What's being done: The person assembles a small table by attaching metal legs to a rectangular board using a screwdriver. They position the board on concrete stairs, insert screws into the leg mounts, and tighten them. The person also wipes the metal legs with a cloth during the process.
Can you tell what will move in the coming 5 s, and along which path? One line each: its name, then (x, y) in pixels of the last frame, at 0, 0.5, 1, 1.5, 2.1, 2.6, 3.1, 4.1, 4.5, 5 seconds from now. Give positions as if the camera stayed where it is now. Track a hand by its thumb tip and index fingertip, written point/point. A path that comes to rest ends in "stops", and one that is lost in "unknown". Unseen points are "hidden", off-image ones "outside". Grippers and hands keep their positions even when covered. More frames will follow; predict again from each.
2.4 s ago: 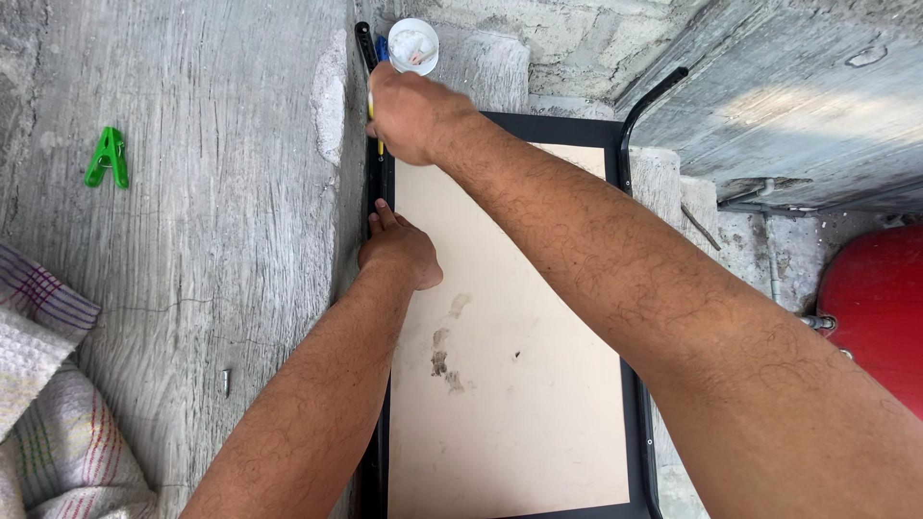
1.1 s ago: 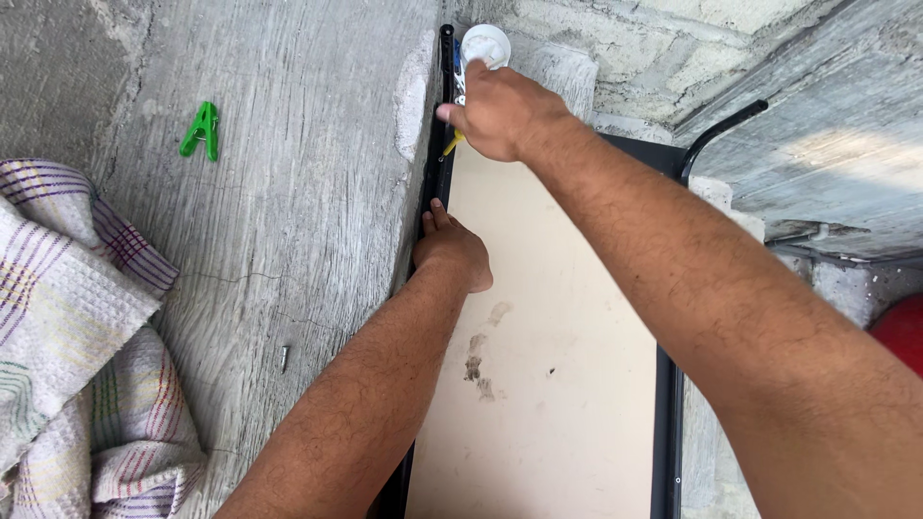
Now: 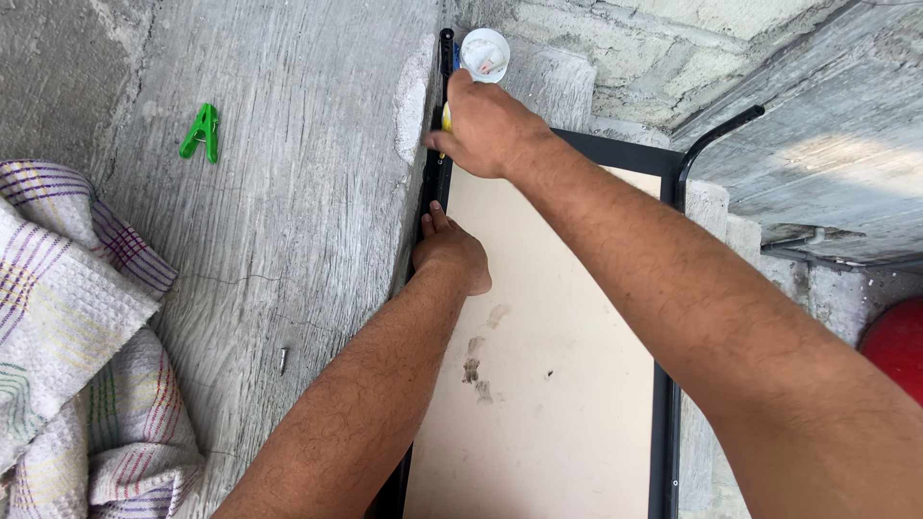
yellow screwdriver: (446, 124) (445, 135) (442, 132) (437, 134) (443, 145) (442, 134) (471, 170) hidden hidden (490, 217)
left hand: (455, 271)/(445, 222) (455, 273)/(446, 224) (452, 273)/(447, 227) (449, 276)/(447, 232) (449, 278)/(447, 234) (449, 279)/(447, 240) (455, 280)/(451, 245) (446, 289)/(451, 250) stops
right hand: (437, 144)/(471, 97) (458, 146)/(435, 115) (441, 139)/(431, 107) (456, 138)/(439, 114) (461, 140)/(439, 139) (462, 131)/(431, 121) (472, 126)/(474, 114) (444, 164)/(444, 153) (435, 166)/(441, 150) (441, 153)/(441, 149)

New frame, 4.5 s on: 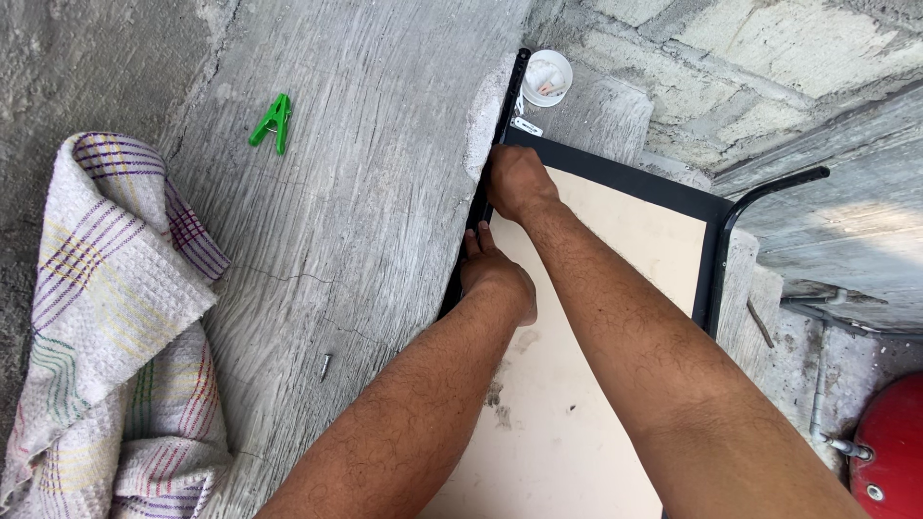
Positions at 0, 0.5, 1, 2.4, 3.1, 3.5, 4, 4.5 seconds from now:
yellow screwdriver: hidden (540, 244) (501, 370) outside outside outside outside outside
beige tabletop board with black border: (570, 368) (570, 368) (570, 368) (570, 368) (582, 379) (568, 361) (558, 377) (581, 442)
black U-shaped metal leg: (463, 267) (458, 269) (435, 304) (435, 304) (435, 304) (458, 314) (504, 253) outside
black U-shaped metal leg: (714, 317) (714, 317) (714, 317) (714, 317) (713, 407) (723, 417) (732, 452) outside
small silver screw: hidden (491, 176) (414, 303) hidden hidden hidden hidden hidden
left hand: (490, 311)/(495, 267) (490, 308)/(487, 267) (455, 430)/(465, 390) outside outside outside outside unknown
right hand: (489, 183)/(497, 168) (502, 173)/(501, 169) (429, 296)/(428, 280) outside (687, 512)/(682, 497) (681, 511)/(683, 499) (687, 478)/(702, 493) outside/(529, 447)

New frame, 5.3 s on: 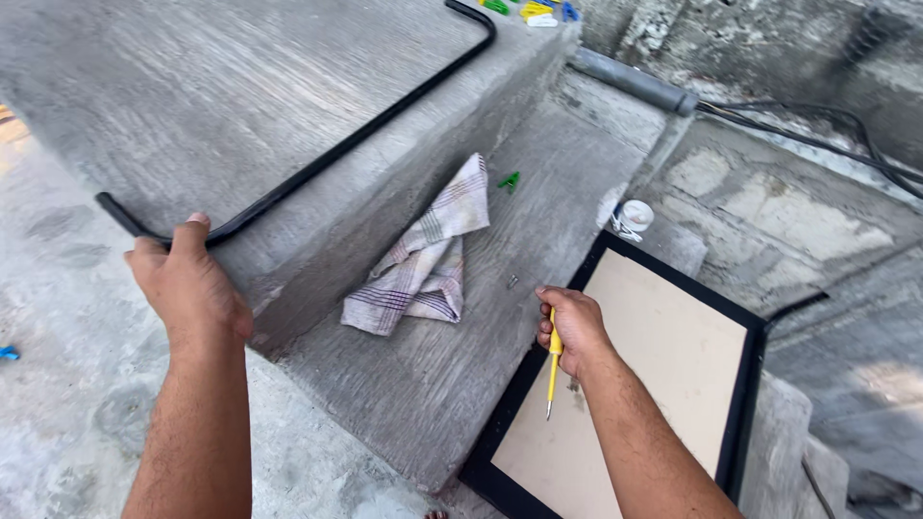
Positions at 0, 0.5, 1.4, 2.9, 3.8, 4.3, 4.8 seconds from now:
yellow screwdriver: (554, 353) outside outside outside outside outside outside
beige tabletop board with black border: (635, 382) (635, 382) (659, 426) outside outside outside outside
black U-shaped metal leg: (361, 134) (409, 145) stops
black U-shaped metal leg: (744, 440) (744, 440) (830, 498) outside outside outside (852, 478)
left hand: (197, 223)/(175, 228) (593, 427)/(582, 396) (588, 407)/(547, 398) outside outside/(785, 515) (695, 421)/(661, 422) (682, 484)/(648, 487)
right hand: (539, 290)/(540, 293) (712, 456)/(718, 467) outside/(748, 517) outside outside outside outside

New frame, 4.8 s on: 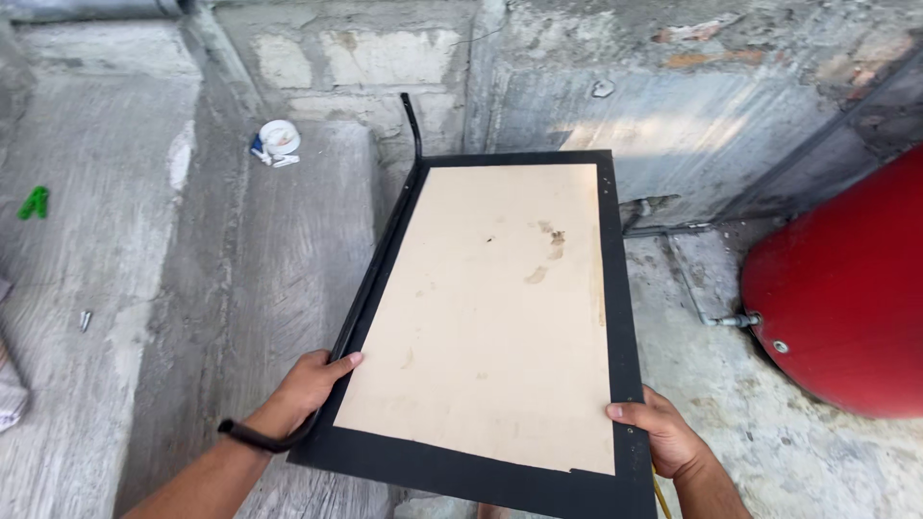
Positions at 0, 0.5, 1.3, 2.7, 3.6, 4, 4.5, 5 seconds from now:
yellow screwdriver: (659, 495) (569, 414) (538, 417) (234, 386) (171, 400) (183, 390) (187, 393) (179, 400)
beige tabletop board with black border: (487, 296) (401, 295) (386, 302) (362, 286) stops
black U-shaped metal leg: (375, 274) (284, 297) (273, 305) (234, 302) stops
left hand: (357, 354)/(352, 373) (290, 390)/(283, 405) (285, 416)/(256, 407) (305, 495)/(275, 451) (145, 418)/(141, 397) (171, 413)/(162, 404) (184, 412)/(160, 398) (188, 412)/(168, 399)
right hand: (613, 406)/(599, 391) (507, 387)/(516, 390) (480, 390)/(490, 394) (221, 387)/(238, 360) (180, 404)/(184, 383) (195, 402)/(200, 380) (198, 404)/(173, 379) (190, 406)/(168, 382)

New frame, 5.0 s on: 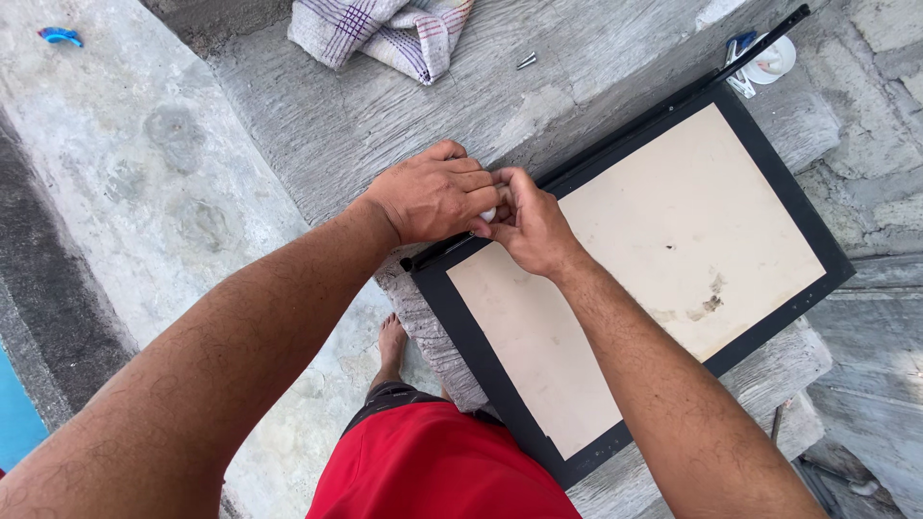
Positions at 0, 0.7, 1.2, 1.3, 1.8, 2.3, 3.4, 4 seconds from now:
yellow screwdriver: (487, 213) (478, 217) (470, 221) (470, 219) (492, 230) (494, 214) stops
left hand: (490, 237)/(489, 207) (486, 236)/(492, 208) (479, 260)/(471, 215) (481, 261)/(475, 216) (488, 236)/(488, 208) (483, 229)/(505, 208) (488, 237)/(488, 205) (488, 236)/(489, 204)
right hand: (482, 221)/(491, 183) (476, 222)/(485, 186) (468, 246)/(491, 208) (461, 247)/(493, 216) (496, 221)/(488, 212) (470, 220)/(476, 203) (472, 224)/(496, 212) (477, 224)/(494, 211)

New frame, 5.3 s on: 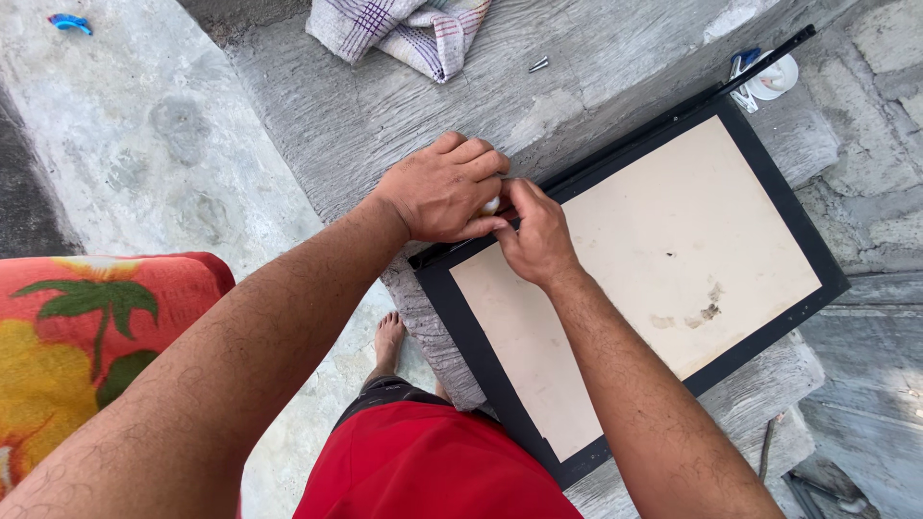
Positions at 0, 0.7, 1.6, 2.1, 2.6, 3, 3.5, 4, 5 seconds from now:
left hand: (501, 228)/(491, 191) (499, 233)/(484, 201) (495, 230)/(482, 196) (485, 215)/(499, 193) (503, 230)/(478, 203) (492, 216)/(493, 189) (498, 228)/(474, 202) (499, 213)/(475, 191) (497, 211)/(473, 192)
right hand: (495, 216)/(499, 198) (467, 221)/(497, 201) (470, 231)/(497, 206) (490, 214)/(494, 201) (468, 233)/(497, 213) (495, 216)/(495, 201) (473, 230)/(482, 227) stops

